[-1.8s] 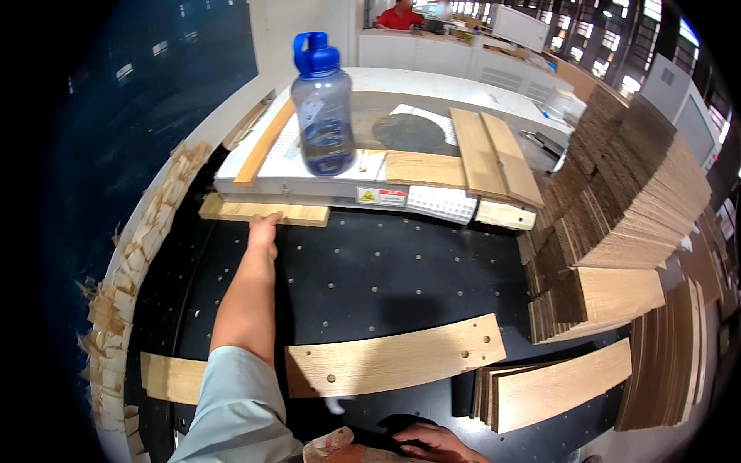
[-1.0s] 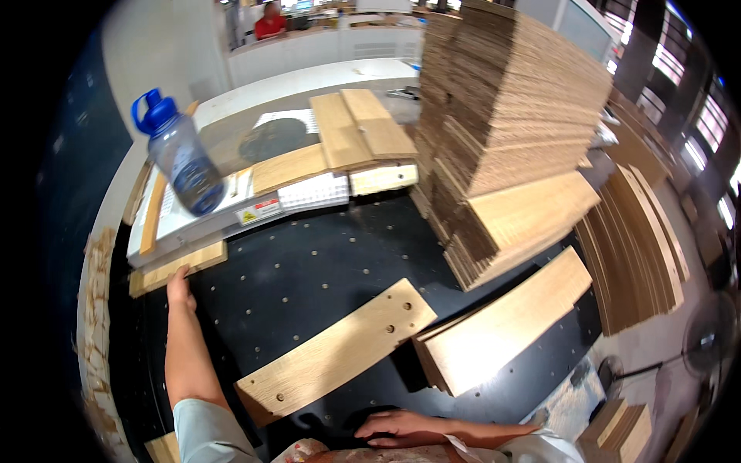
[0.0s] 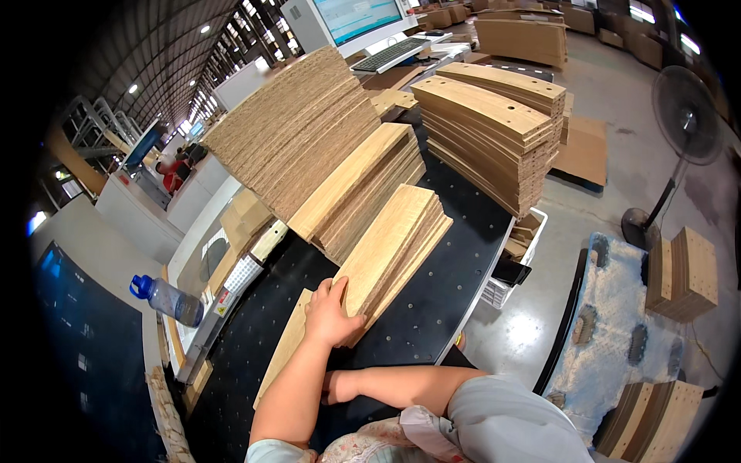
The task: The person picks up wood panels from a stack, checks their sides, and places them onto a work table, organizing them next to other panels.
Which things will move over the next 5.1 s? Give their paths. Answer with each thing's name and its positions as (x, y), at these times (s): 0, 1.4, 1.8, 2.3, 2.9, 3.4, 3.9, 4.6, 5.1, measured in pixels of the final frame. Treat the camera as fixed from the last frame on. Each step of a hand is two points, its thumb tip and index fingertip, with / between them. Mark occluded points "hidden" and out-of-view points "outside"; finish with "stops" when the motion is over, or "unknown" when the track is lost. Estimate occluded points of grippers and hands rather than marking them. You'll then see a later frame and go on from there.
light wood panel: (380, 249) (252, 382) (250, 382) (257, 370) (262, 365) (243, 393) (244, 416) (260, 403) (232, 403)
light wood panel: hidden (283, 363) (285, 360) (294, 353) (294, 352) (289, 368) (287, 369) (305, 419) (289, 401)
left hand: (362, 321)/(342, 279) (294, 452)/(303, 412) (282, 451)/(298, 403) (301, 453)/(304, 406) (322, 454)/(308, 407) (286, 453)/(290, 408) (260, 462)/(285, 420) (268, 443)/(294, 411) (239, 453)/(272, 418)
right hand: (324, 403)/(310, 399) (308, 397)/(284, 363) (308, 389)/(283, 364) (323, 386)/(292, 366) (326, 397)/(294, 371) (315, 397)/(286, 372) (314, 394)/(291, 369) (325, 420)/(308, 420) (312, 413)/(295, 415)

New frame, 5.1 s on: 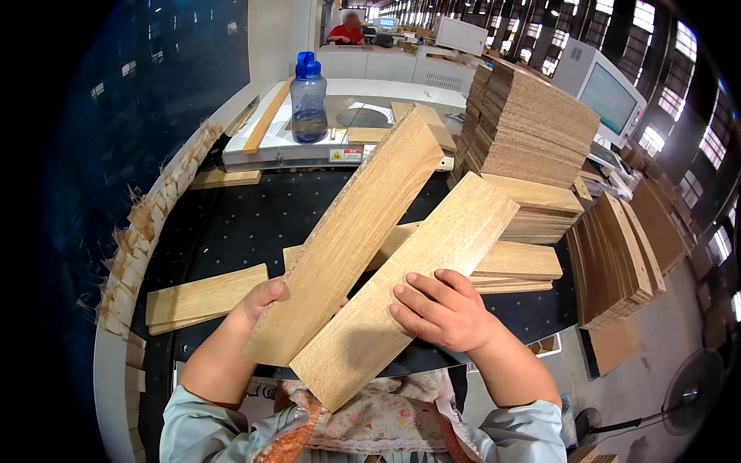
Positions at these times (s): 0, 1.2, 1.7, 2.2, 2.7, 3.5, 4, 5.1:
light wood panel: (347, 237) (367, 265) (375, 270) (369, 273) (308, 254) hidden hidden hidden
light wood panel: (405, 289) (407, 292) (393, 294) (385, 284) (345, 264) (338, 253) (336, 255) (291, 253)
left hand: (281, 284)/(337, 283) (347, 277)/(369, 261) (366, 284)/(381, 268) (341, 331)/(366, 292) (284, 339)/(341, 307) (286, 265)/(357, 260) (278, 255)/(357, 250) (247, 234)/(310, 221)
right hand: (410, 317)/(401, 305) (433, 302)/(416, 286) (419, 297)/(415, 288) (383, 305)/(377, 292) (354, 300)/(353, 279) (373, 227)/(359, 224) (381, 214)/(366, 207) (366, 342)/(357, 299)

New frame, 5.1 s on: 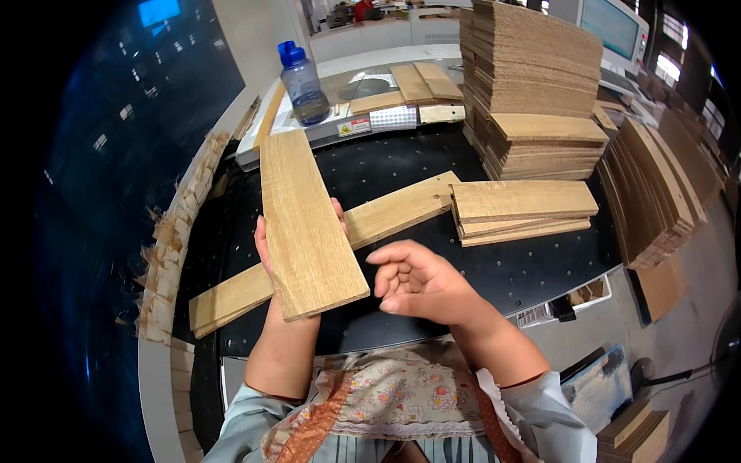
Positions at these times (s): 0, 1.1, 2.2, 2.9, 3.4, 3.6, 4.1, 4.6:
light wood panel: hidden hidden (386, 202) (372, 212) (373, 211) (360, 210) (306, 207) (312, 209)
light wood panel: (303, 226) (295, 220) (405, 209) (469, 228) (462, 225) (471, 225) (498, 296) (478, 281)
left hand: (258, 216)/(317, 191) (253, 227)/(315, 190) (375, 303)/(369, 237) (345, 344)/(385, 267) (342, 348)/(381, 271) (339, 336)/(365, 268) (303, 291)/(334, 241) (301, 284)/(341, 240)
right hand: (385, 301)/(372, 258) (387, 307)/(379, 286) (379, 274)/(396, 209) (474, 315)/(402, 252) (478, 314)/(396, 259) (476, 311)/(416, 241) (496, 307)/(504, 277) (501, 307)/(488, 297)

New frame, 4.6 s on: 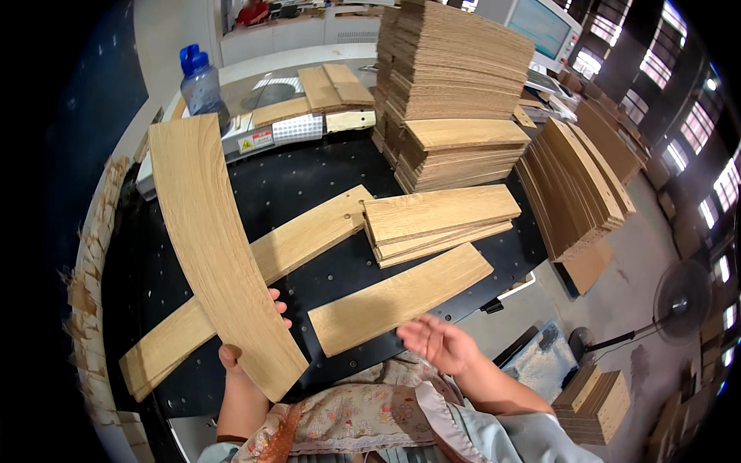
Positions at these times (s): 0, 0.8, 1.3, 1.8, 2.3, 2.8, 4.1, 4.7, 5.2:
light wood panel: (214, 255) (223, 255) (231, 258) (232, 268) (226, 272) (228, 260) (324, 228) (410, 246) (409, 259)
light wood panel: (403, 299) (403, 299) (403, 299) (400, 297) (402, 308) (515, 211) (426, 252) (414, 238) (419, 238)
left hand: (221, 347)/(251, 283) (214, 333)/(275, 286) (221, 317)/(277, 279) (216, 310)/(271, 276) (209, 312)/(251, 272) (231, 330)/(265, 276) (348, 369)/(320, 276) (374, 363)/(340, 289) (374, 364)/(346, 300)
right hand: (432, 324)/(417, 316) (427, 223)/(427, 183) (420, 250)/(418, 200) (405, 320)/(395, 296) (374, 347)/(357, 299) (568, 218)/(514, 154) (496, 268)/(414, 214) (442, 313)/(389, 224) (423, 345)/(384, 234)

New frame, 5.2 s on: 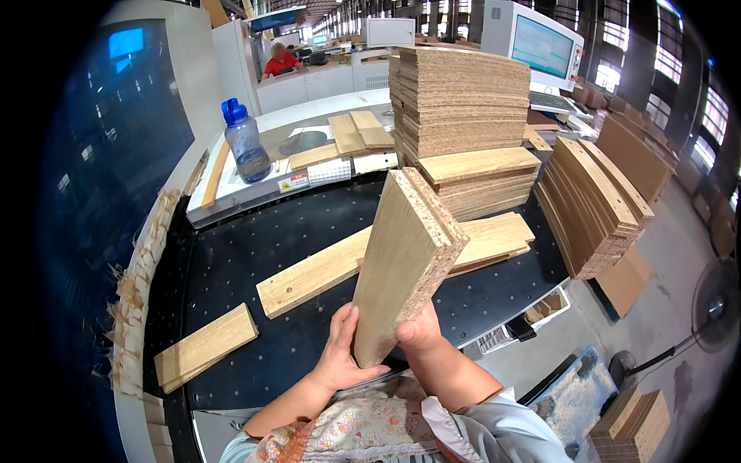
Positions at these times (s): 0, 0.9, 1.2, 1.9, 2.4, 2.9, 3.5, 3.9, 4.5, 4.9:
light wood panel: (398, 266) (324, 276) (315, 288) (218, 346) (223, 340) (202, 339) stops
light wood panel: (428, 260) (364, 287) (311, 321) (232, 368) (233, 359) hidden hidden hidden hidden hidden
light wood panel: (484, 237) (484, 237) (484, 237) (484, 237) (484, 237) (456, 252) (441, 252) (354, 263) (296, 268) (292, 264)
light wood panel: hidden hidden hidden hidden hidden hidden hidden (394, 235) (361, 245) (352, 253)
left hand: (386, 372)/(358, 307) (318, 389)/(282, 321) (275, 372)/(250, 313) (195, 384)/(191, 338) (210, 373)/(199, 326) (399, 292)/(411, 241) (403, 292)/(403, 247) (358, 343)/(358, 292) (293, 340)/(328, 303) (293, 344)/(328, 304)
right hand: (404, 334)/(385, 250) (308, 318)/(299, 265) (303, 347)/(292, 285) (258, 339)/(252, 326) (316, 359)/(303, 350) (385, 359)/(378, 339) (387, 359)/(380, 346) (395, 302)/(415, 265) (372, 320)/(347, 269) (355, 317)/(351, 260)

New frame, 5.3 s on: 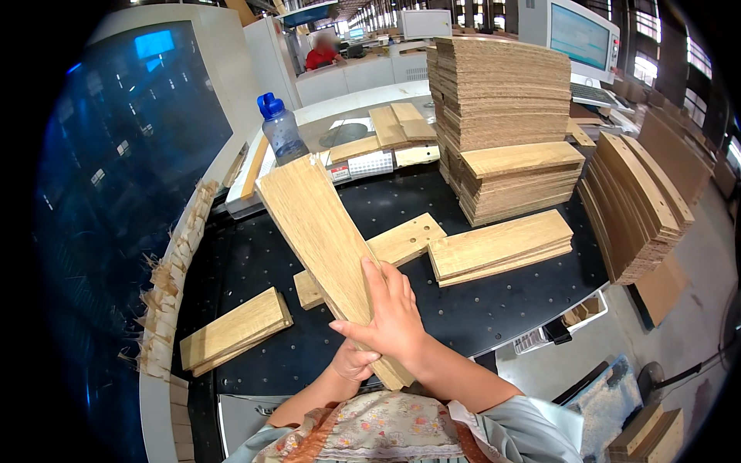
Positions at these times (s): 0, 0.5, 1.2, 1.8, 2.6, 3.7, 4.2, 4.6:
light wood panel: (315, 278) (319, 284) (389, 254) (418, 260) (360, 274) (361, 273) (355, 277) (369, 274)
light wood panel: (330, 260) (337, 270) (445, 258) (592, 375) hidden hidden hidden hidden
light wood panel: (500, 242) (500, 242) (500, 242) (500, 242) (500, 242) (515, 267) (513, 260) (456, 257)
left hand: (378, 354)/(385, 303) (385, 355)/(389, 312) (402, 328)/(420, 290) (403, 301)/(426, 270) (356, 324)/(380, 299) (360, 322)/(394, 298) (355, 317)/(392, 295) (365, 327)/(405, 308)
right hand: (337, 327)/(369, 260) (359, 323)/(382, 261) (494, 345)/(491, 332) (568, 392)/(574, 391) (537, 296)/(539, 292) (522, 279)/(529, 281) (495, 305)/(503, 272) (460, 316)/(454, 284)

